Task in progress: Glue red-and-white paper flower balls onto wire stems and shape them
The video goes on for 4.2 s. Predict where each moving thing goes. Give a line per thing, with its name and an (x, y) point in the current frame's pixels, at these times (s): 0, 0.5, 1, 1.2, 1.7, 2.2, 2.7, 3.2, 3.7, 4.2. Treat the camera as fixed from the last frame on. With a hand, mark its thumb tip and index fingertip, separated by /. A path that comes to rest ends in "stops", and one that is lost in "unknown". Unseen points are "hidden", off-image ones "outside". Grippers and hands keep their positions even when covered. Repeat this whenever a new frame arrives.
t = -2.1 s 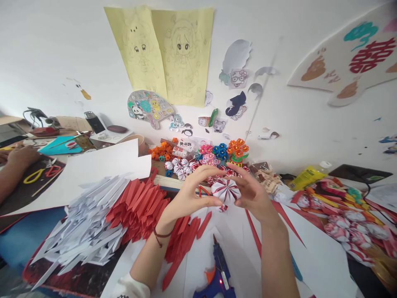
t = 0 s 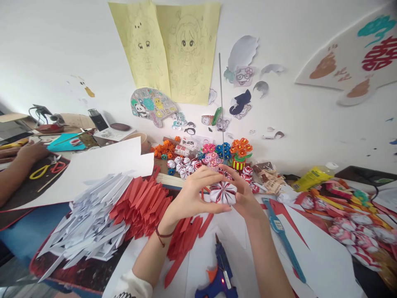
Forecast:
red-and-white paper flower ball on wire stem: (223, 193) (222, 191) (222, 190) (220, 189) (216, 183) (216, 184) (221, 188) (222, 188) stops
left hand: (234, 214)/(233, 183) (235, 211)/(231, 182) (235, 210)/(229, 181) (231, 206)/(226, 178) (228, 197)/(221, 175) (228, 199)/(221, 174) (234, 208)/(229, 178) (235, 208)/(230, 178) stops
right hand: (236, 195)/(220, 164) (235, 192)/(220, 166) (240, 192)/(217, 168) (238, 204)/(213, 183) (245, 195)/(242, 200) (284, 176)/(284, 194) (235, 188)/(215, 175) (231, 184)/(212, 170) (233, 186)/(213, 172) (231, 185)/(215, 170)

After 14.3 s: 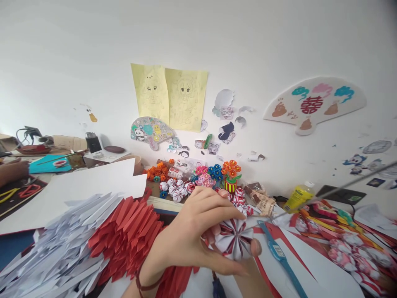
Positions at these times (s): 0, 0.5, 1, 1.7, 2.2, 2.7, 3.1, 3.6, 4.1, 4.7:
red-and-white paper flower ball on wire stem: (235, 237) (217, 194) (218, 196) (214, 199) (213, 200) (217, 198) stops
left hand: (256, 276)/(248, 220) (226, 207)/(223, 186) (228, 211)/(224, 186) (206, 180)/(207, 181) (205, 180)/(206, 183) (224, 215)/(221, 187) (225, 213)/(222, 189) (227, 212)/(222, 188) (225, 212)/(223, 193) (225, 212)/(223, 193)

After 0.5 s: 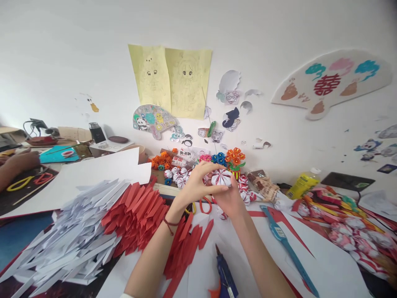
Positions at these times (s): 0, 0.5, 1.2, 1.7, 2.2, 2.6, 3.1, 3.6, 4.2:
left hand: (231, 189)/(228, 170) (233, 193)/(229, 170) (211, 163)/(212, 164) (210, 163)/(211, 166) (228, 197)/(226, 171) (230, 195)/(227, 173) (232, 194)/(226, 172) (230, 194)/(228, 177) (230, 194)/(228, 177)

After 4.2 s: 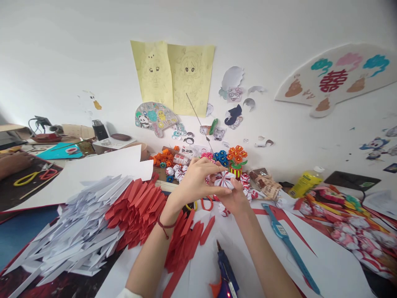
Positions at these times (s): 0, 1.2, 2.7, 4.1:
red-and-white paper flower ball on wire stem: (223, 180) (223, 180) (225, 188) (222, 193)
left hand: (232, 189)/(230, 173) (234, 194)/(229, 172) (207, 216)/(208, 190) (209, 200)/(204, 194)
right hand: (230, 176)/(219, 167) (231, 176)/(217, 168) (235, 194)/(215, 165) (235, 202)/(210, 169)

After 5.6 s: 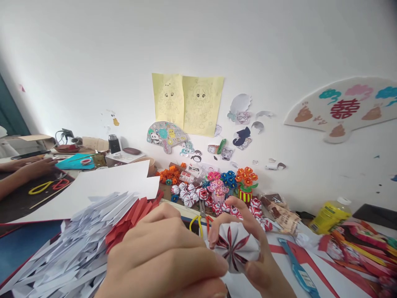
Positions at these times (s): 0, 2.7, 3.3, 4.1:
red-and-white paper flower ball on wire stem: (236, 247) (241, 231) (251, 220) (250, 221)
left hand: (248, 297)/(237, 282) (248, 267)/(243, 207) (240, 225)/(249, 210) (238, 224)/(246, 211)
right hand: (252, 271)/(222, 205) (265, 242)/(233, 196) (260, 233)/(258, 186) (256, 233)/(255, 189)

